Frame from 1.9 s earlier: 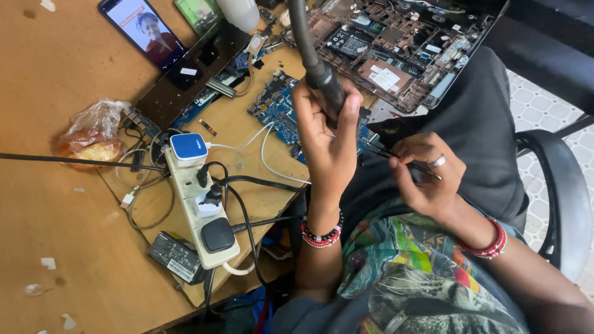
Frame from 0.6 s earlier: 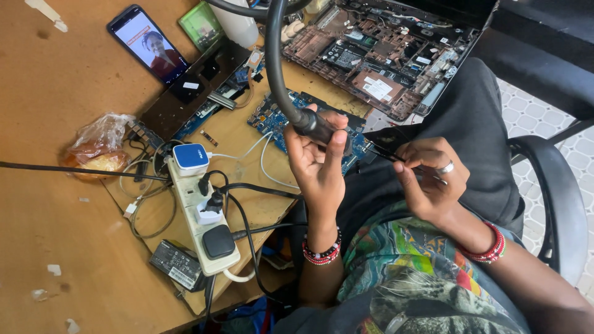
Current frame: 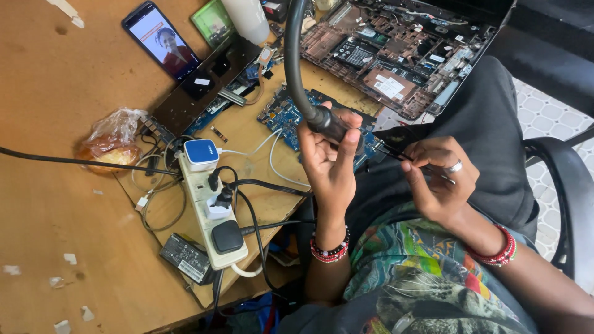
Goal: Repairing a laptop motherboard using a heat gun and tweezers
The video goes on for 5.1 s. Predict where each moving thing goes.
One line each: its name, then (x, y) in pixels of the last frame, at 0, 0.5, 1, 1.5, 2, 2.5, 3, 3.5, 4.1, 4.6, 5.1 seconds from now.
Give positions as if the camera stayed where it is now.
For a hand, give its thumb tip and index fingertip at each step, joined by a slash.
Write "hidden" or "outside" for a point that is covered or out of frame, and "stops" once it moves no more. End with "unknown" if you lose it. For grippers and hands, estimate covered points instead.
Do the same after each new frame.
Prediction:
thin black tweezers: (408, 160) (408, 159) (407, 159) (408, 159) (405, 157) (402, 161) (400, 166) stops
right hand: (404, 159)/(415, 164) (404, 158)/(414, 163) (402, 159)/(412, 163) (400, 157)/(409, 161) (395, 153)/(396, 152) (391, 158)/(397, 160) (386, 164)/(390, 167) stops

